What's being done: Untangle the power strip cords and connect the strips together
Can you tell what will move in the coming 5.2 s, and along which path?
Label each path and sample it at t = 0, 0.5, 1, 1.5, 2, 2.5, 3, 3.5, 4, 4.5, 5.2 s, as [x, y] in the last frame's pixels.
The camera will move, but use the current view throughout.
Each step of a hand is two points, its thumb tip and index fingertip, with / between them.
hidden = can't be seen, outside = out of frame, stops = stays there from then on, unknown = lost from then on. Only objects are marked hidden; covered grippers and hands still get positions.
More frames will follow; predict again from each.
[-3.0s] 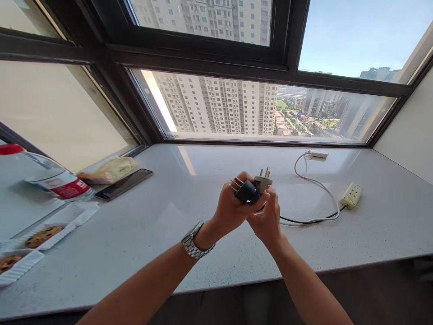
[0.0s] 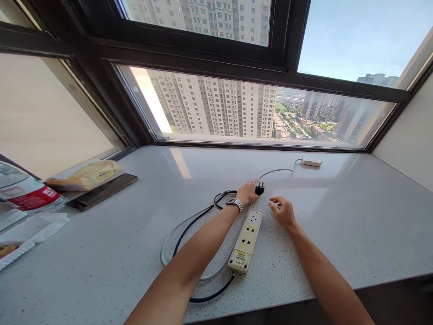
cream power strip with black cord: [246, 241] [244, 243] [245, 245] [247, 243] [247, 243] [247, 243] [247, 243] [244, 255] [244, 247] [227, 202] [182, 161]
white power strip with white cord: [311, 162] [311, 162] [311, 162] [311, 162] [289, 183] [266, 195] [275, 195] [268, 204] [266, 196] [222, 179] [161, 156]
bunched black and white plugs with cords: [258, 188] [258, 188] [258, 183] [246, 157] [171, 124] [187, 156] [267, 205] [263, 225] [269, 214] [233, 176] [169, 151]
left hand: [258, 196]/[258, 186] [255, 200]/[255, 195] [258, 191]/[255, 185] [256, 164]/[250, 159] [199, 130]/[180, 114] [211, 160]/[197, 147] [268, 206]/[270, 203] [263, 252]/[268, 209] [266, 227]/[273, 202] [235, 184]/[231, 173] [228, 202]/[223, 195]
right hand: [270, 202]/[268, 202] [235, 265]/[237, 243] [237, 253]/[240, 239] [262, 209]/[261, 206] [289, 189]/[301, 181] [266, 202]/[271, 188] [274, 200]/[275, 192] [272, 201]/[274, 194] [290, 192]/[287, 190] [293, 193]/[288, 195] [292, 192]/[288, 196]

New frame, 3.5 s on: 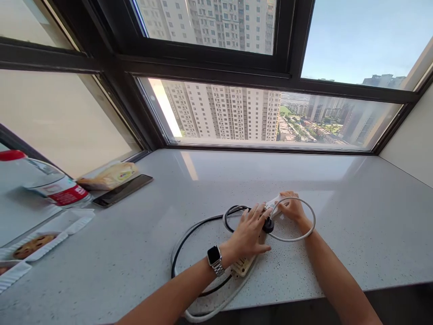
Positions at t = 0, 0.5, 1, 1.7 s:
cream power strip with black cord: [249, 253] [249, 246] [233, 202] [192, 163]
white power strip with white cord: [273, 205] [271, 197] [230, 181] [174, 158]
bunched black and white plugs with cords: [268, 225] [273, 215] [239, 177] [181, 153]
left hand: [268, 251]/[272, 210] [270, 228]/[278, 203] [241, 185]/[237, 175] [234, 202]/[229, 196]
right hand: [277, 202]/[278, 196] [294, 194]/[291, 192] [297, 195]/[293, 197] [296, 193]/[292, 198]

